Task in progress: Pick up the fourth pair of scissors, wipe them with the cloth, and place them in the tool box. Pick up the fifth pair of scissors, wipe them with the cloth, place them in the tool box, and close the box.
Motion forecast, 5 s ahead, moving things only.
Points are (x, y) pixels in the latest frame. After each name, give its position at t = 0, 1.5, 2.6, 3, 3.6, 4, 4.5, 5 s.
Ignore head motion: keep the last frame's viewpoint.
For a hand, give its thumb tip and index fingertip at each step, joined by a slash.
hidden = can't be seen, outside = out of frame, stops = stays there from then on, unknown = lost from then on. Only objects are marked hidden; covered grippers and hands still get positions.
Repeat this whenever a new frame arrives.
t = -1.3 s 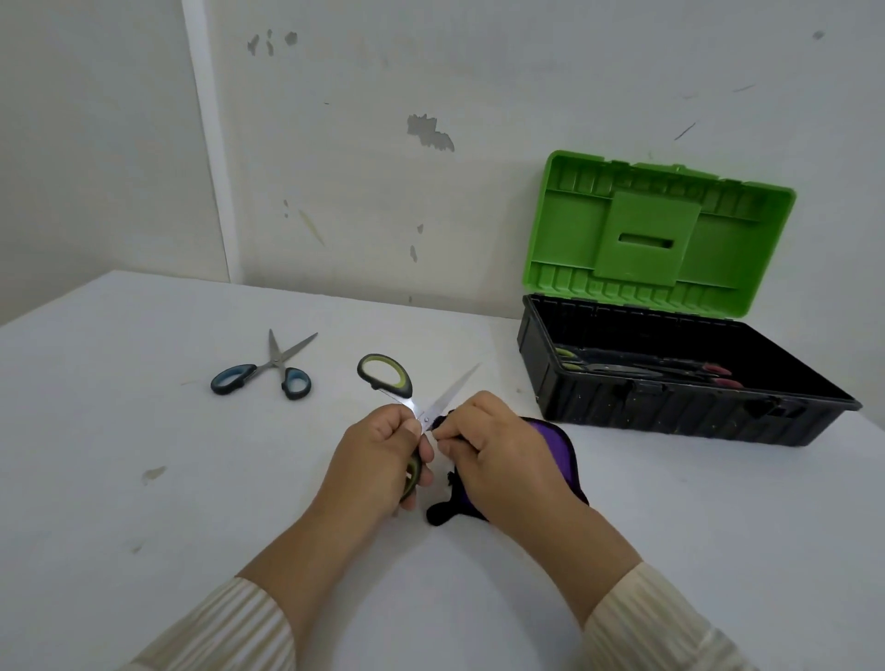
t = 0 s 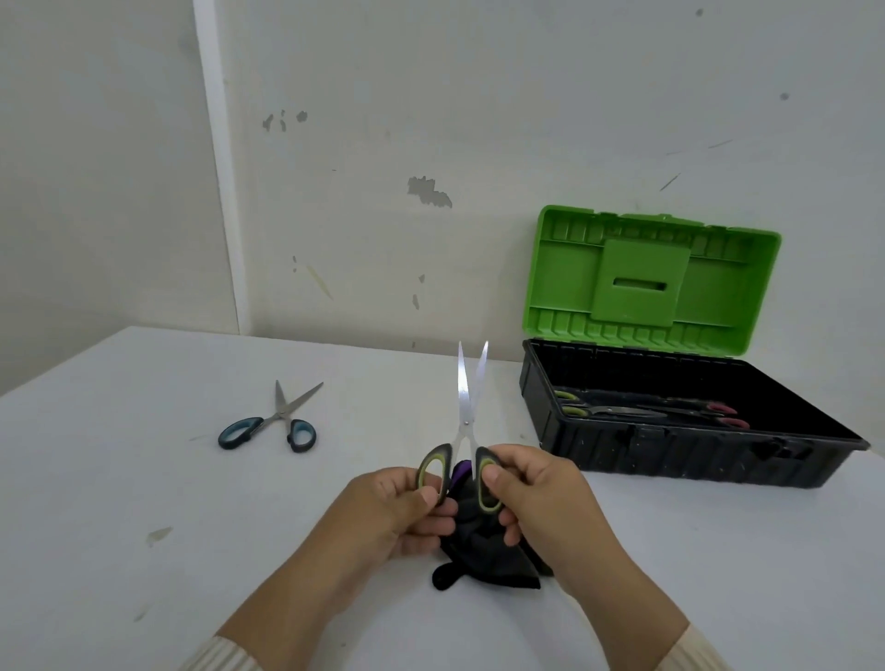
green-and-black-handled scissors: (466, 436) (729, 378) hidden hidden hidden hidden hidden hidden
blue-and-black-handled scissors: (279, 418) (279, 418) (279, 418) (281, 416) (359, 446) (386, 454) (417, 486) (428, 493)
purple and gray cloth: (487, 537) (487, 537) (487, 537) (491, 525) (464, 530) (456, 545) (478, 496) (471, 527)
left hand: (434, 492)/(447, 496) (679, 528)/(658, 493) (501, 420)/(521, 388) (270, 434)/(255, 427) (369, 484)/(374, 467) (390, 463)/(399, 476) (413, 489)/(415, 511) (426, 495)/(416, 528)
right hand: (484, 465)/(470, 459) (754, 387)/(727, 388) (543, 456)/(527, 440) (486, 478)/(476, 484) (473, 462)/(457, 460) (441, 473)/(442, 491) (486, 438)/(483, 417) (437, 466)/(428, 467)

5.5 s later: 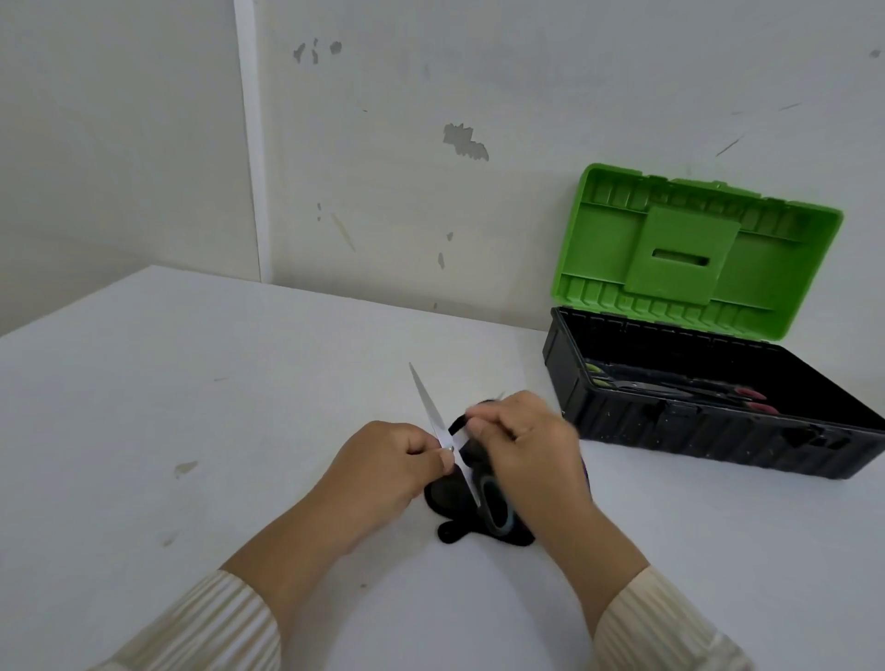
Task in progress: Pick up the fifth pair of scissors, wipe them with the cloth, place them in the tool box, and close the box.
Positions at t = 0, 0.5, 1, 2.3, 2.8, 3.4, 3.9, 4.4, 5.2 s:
blue-and-black-handled scissors: (452, 450) (448, 443) (450, 447) (441, 444) (446, 448) (441, 433) (444, 441) (460, 402) (432, 447)
purple and gray cloth: (495, 487) (498, 484) (501, 484) (522, 453) (509, 473) (517, 478) (513, 477) (510, 470) (517, 458)
left hand: (450, 454)/(433, 485) (446, 446)/(441, 469) (449, 448)/(432, 482) (436, 442)/(440, 458) (433, 456)/(438, 469) (429, 460)/(448, 460) (425, 465)/(438, 465) (418, 422)/(436, 405) (428, 449)/(423, 475)
right hand: (478, 420)/(464, 417) (466, 428)/(455, 424) (479, 415)/(469, 412) (538, 398)/(543, 366) (461, 422)/(454, 426) (451, 427)/(438, 426) (463, 423)/(449, 422) (515, 382)/(486, 414) (527, 402)/(526, 390)

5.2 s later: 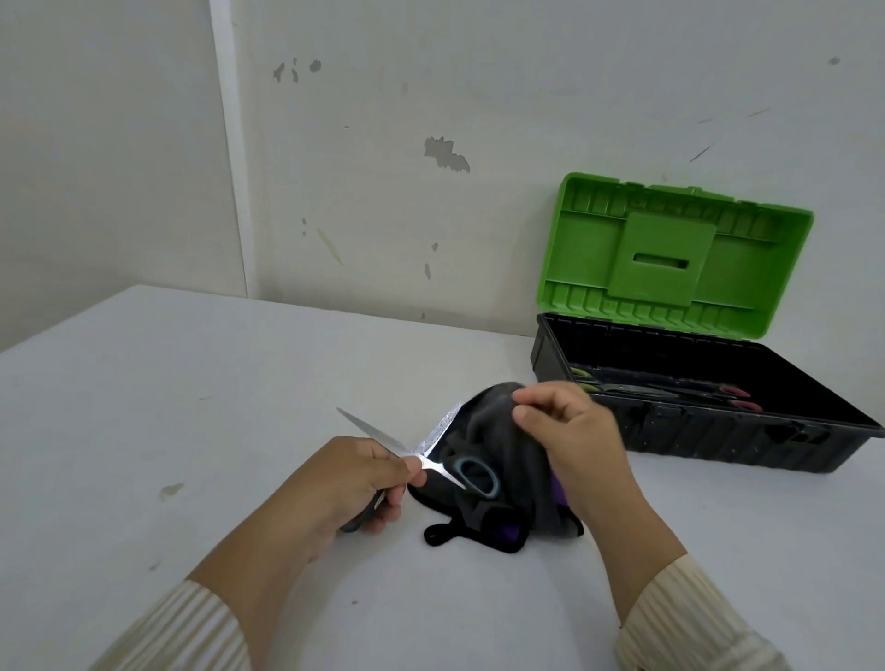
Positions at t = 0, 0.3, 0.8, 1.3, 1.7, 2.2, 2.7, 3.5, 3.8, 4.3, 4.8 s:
blue-and-black-handled scissors: (420, 459) (422, 465) (422, 462) (435, 471) (432, 470) (430, 439) (393, 422) (431, 438) stops
purple and gray cloth: (501, 468) (497, 478) (494, 479) (497, 463) (493, 467) (485, 496) (482, 494) (494, 490) (494, 490) (492, 482) (506, 465)
left hand: (416, 461)/(412, 487) (431, 474)/(432, 494) (433, 470)/(426, 496) (436, 476)/(433, 507) (436, 472)/(435, 495) (417, 440)/(425, 458) (411, 432)/(417, 445) (432, 461)/(436, 490) (430, 464)/(433, 488) (427, 460)/(426, 484) (423, 452)/(424, 480)
right hand: (514, 410)/(511, 398) (442, 450)/(425, 443) (440, 448)/(427, 456) (530, 392)/(524, 388) (508, 407)/(491, 396) (472, 453)/(466, 468) (455, 454)/(443, 460) (447, 445)/(431, 445) (452, 448)/(437, 447) (451, 445)/(436, 442) (537, 393)/(527, 386)

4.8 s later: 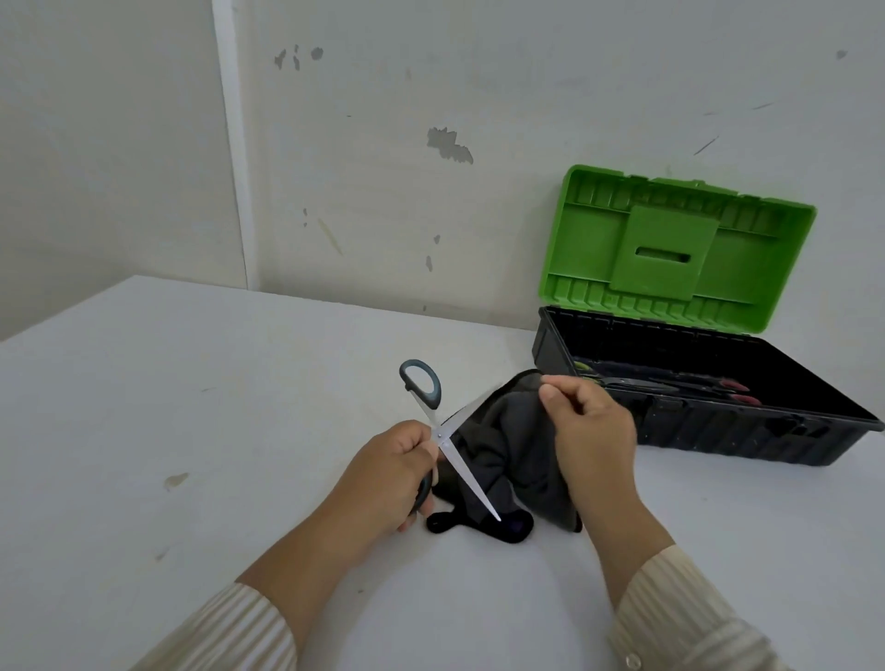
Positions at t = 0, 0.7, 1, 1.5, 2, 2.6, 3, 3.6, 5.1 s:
blue-and-black-handled scissors: (440, 434) (344, 386) (406, 398) (455, 391) (447, 402) (690, 456) (793, 362) hidden (782, 368)
purple and gray cloth: (509, 457) (479, 475) (500, 480) (500, 480) (500, 480) (500, 480) (500, 480) (500, 480) hidden
left hand: (428, 444)/(429, 471) (345, 399)/(365, 401) (418, 411)/(437, 420) (412, 418)/(420, 418) (434, 438)/(456, 434) (661, 517)/(628, 450) (681, 500)/(647, 455) (680, 490)/(647, 443) (632, 199)/(626, 165)
right hand: (541, 385)/(532, 378) (443, 448)/(457, 469) (422, 451)/(419, 465) (482, 429)/(479, 443) (462, 427)/(454, 439) (674, 429)/(668, 454) (776, 353)/(786, 368) (723, 400)/(726, 403) (696, 210)/(706, 176)

